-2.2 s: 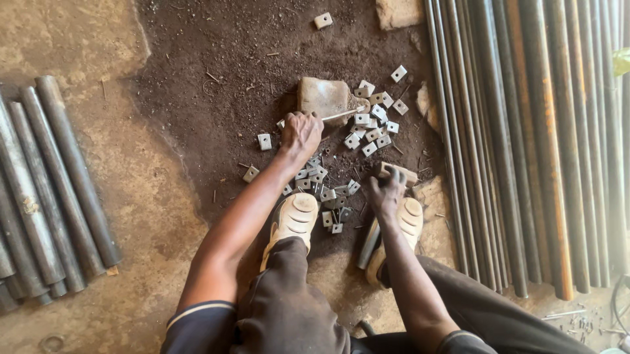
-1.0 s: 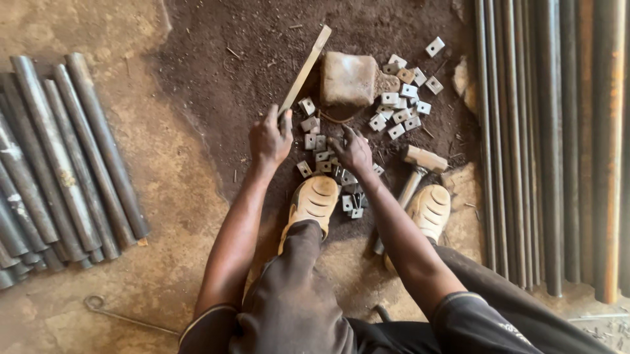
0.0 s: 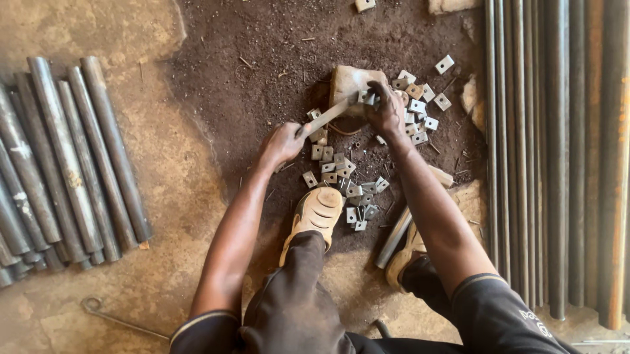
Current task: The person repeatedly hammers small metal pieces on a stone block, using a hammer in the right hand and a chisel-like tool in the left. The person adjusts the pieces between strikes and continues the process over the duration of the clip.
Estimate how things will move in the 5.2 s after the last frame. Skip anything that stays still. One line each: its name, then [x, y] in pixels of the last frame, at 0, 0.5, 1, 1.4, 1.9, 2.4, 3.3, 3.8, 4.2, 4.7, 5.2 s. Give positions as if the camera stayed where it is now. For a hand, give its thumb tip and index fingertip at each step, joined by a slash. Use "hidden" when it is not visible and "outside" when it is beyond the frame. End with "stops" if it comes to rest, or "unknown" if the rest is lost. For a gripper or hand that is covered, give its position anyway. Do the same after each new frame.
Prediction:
metal-handled sledge hammer: [407, 218] [407, 218] [418, 198] [423, 186] [587, 127] [472, 75] [389, 118] [414, 202] stops
flat metal bar: [328, 116] [334, 107] [335, 109] [337, 111] [338, 111] [341, 111] [341, 108] [375, 97] [364, 98] [349, 80] [315, 100]
small metal clip with hole: [366, 97] [364, 95] [363, 91] [363, 93] [365, 93] [368, 91] [394, 90] [411, 89] [399, 82] hidden hidden
left hand: [307, 128]/[298, 143] [318, 109]/[299, 128] [321, 117]/[305, 130] [324, 117]/[307, 130] [326, 118]/[310, 134] [329, 120]/[315, 132] [332, 111]/[317, 128] [346, 102]/[340, 109] [340, 107]/[337, 111] [323, 110]/[316, 119] [296, 128]/[291, 138]
right hand: [368, 97]/[368, 84] [362, 94]/[352, 85] [403, 198]/[431, 189] [406, 192]/[415, 186] [505, 96]/[521, 88] [439, 96]/[464, 79] [380, 136]/[397, 118] [402, 176]/[419, 167] [380, 180]/[392, 169] [349, 164]/[355, 153] [348, 149]/[349, 144]

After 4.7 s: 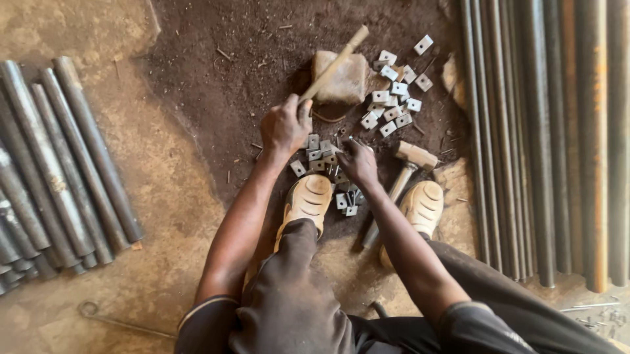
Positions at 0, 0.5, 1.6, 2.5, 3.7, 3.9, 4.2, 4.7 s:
metal-handled sledge hammer: [403, 181] [403, 181] [403, 181] [416, 149] [372, 100] [412, 65] [380, 100] [406, 182]
flat metal bar: [332, 68] [299, 90] [319, 103] [326, 99] [329, 99] [329, 99] [328, 98] [368, 77]
small metal clip with hole: hidden [341, 142] [349, 85] [351, 79] [353, 78] [353, 78] [353, 76] hidden
left hand: [308, 100]/[301, 109] [282, 120]/[278, 130] [305, 104]/[290, 120] [312, 107]/[299, 125] [318, 107]/[306, 127] [317, 106]/[302, 122] [315, 105]/[303, 126] [335, 95]/[329, 92]
right hand: [338, 152]/[344, 142] [336, 138]/[336, 132] [348, 88]/[344, 71] [402, 160]/[412, 145] [378, 109]/[394, 86] [401, 90]/[417, 71] [379, 102]/[389, 87] [398, 169]/[420, 158]

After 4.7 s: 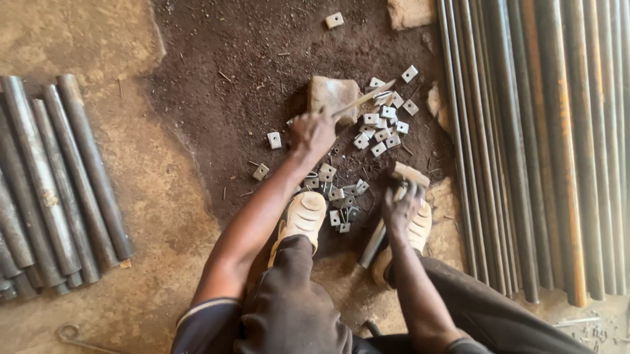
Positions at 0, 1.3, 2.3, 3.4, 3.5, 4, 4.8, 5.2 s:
metal-handled sledge hammer: [397, 200] [391, 201] [391, 201] [546, 132] [541, 100] [416, 89] [429, 98] [388, 170]
flat metal bar: [358, 101] [290, 128] [312, 120] [315, 121] stops
left hand: [327, 117]/[321, 114] [269, 150]/[262, 166] [296, 123]/[279, 143] [302, 125]/[286, 141] [302, 126]/[287, 142] [307, 122]/[291, 144] [307, 131]/[290, 147] [307, 126]/[299, 139]
right hand: [387, 189]/[408, 178] [337, 103]/[335, 92] [364, 130]/[370, 113] [528, 125]/[530, 119] [549, 99]/[563, 91] [398, 112]/[409, 92] [387, 107]/[402, 100] [371, 183]/[388, 171]

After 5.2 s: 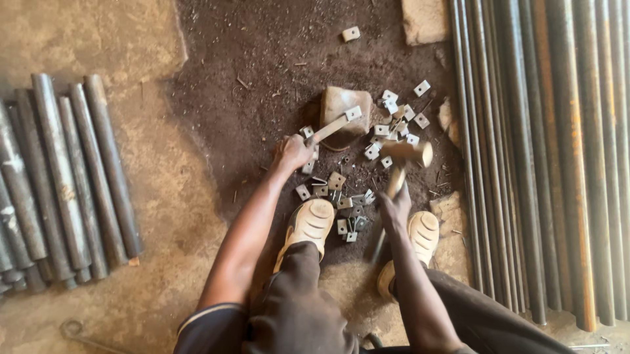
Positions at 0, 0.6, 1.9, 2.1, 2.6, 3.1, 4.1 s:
metal-handled sledge hammer: [397, 181] [396, 209] [396, 209] [396, 209] [396, 209] [409, 200] [435, 102]
flat metal bar: [328, 130] [337, 99] [321, 135] [324, 128] stops
left hand: [317, 134]/[309, 147] [312, 118]/[302, 125] [302, 141]/[291, 160] [307, 131]/[290, 150] [311, 131]/[291, 148] [312, 132]/[291, 142] [316, 130]/[297, 142]
right hand: [378, 194]/[395, 182] [337, 169]/[342, 158] [353, 119]/[352, 109] [355, 115]/[350, 108] [392, 163]/[402, 157] [394, 198]/[396, 197] [406, 127]/[421, 112]

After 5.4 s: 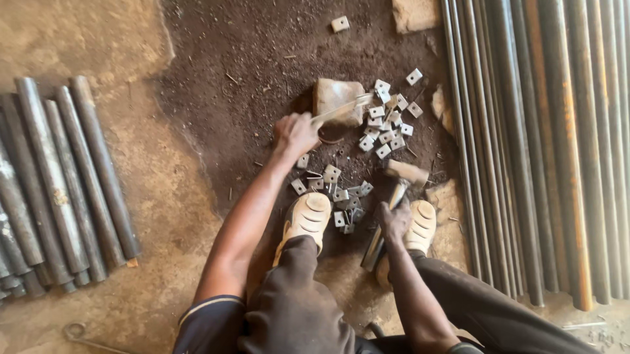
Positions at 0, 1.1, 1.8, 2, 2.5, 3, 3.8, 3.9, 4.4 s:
metal-handled sledge hammer: [396, 198] [394, 208] [394, 208] [394, 208] [400, 199] [554, 128] [449, 92] [380, 117] [402, 103]
flat metal bar: [337, 112] [295, 116] [314, 123] [314, 122] [316, 123] stops
left hand: [316, 122]/[309, 131] [276, 138]/[268, 150] [296, 127]/[280, 145] [297, 127]/[280, 145] [300, 127]/[286, 143] [301, 127]/[285, 143] [306, 127]/[290, 143] stops
right hand: [385, 196]/[401, 190] [344, 108]/[347, 107] [341, 111]/[333, 101] [360, 123]/[361, 105] [389, 194]/[395, 195] [496, 123]/[495, 113] [404, 104]/[424, 96] [371, 131]/[381, 112] [376, 107]/[385, 106]

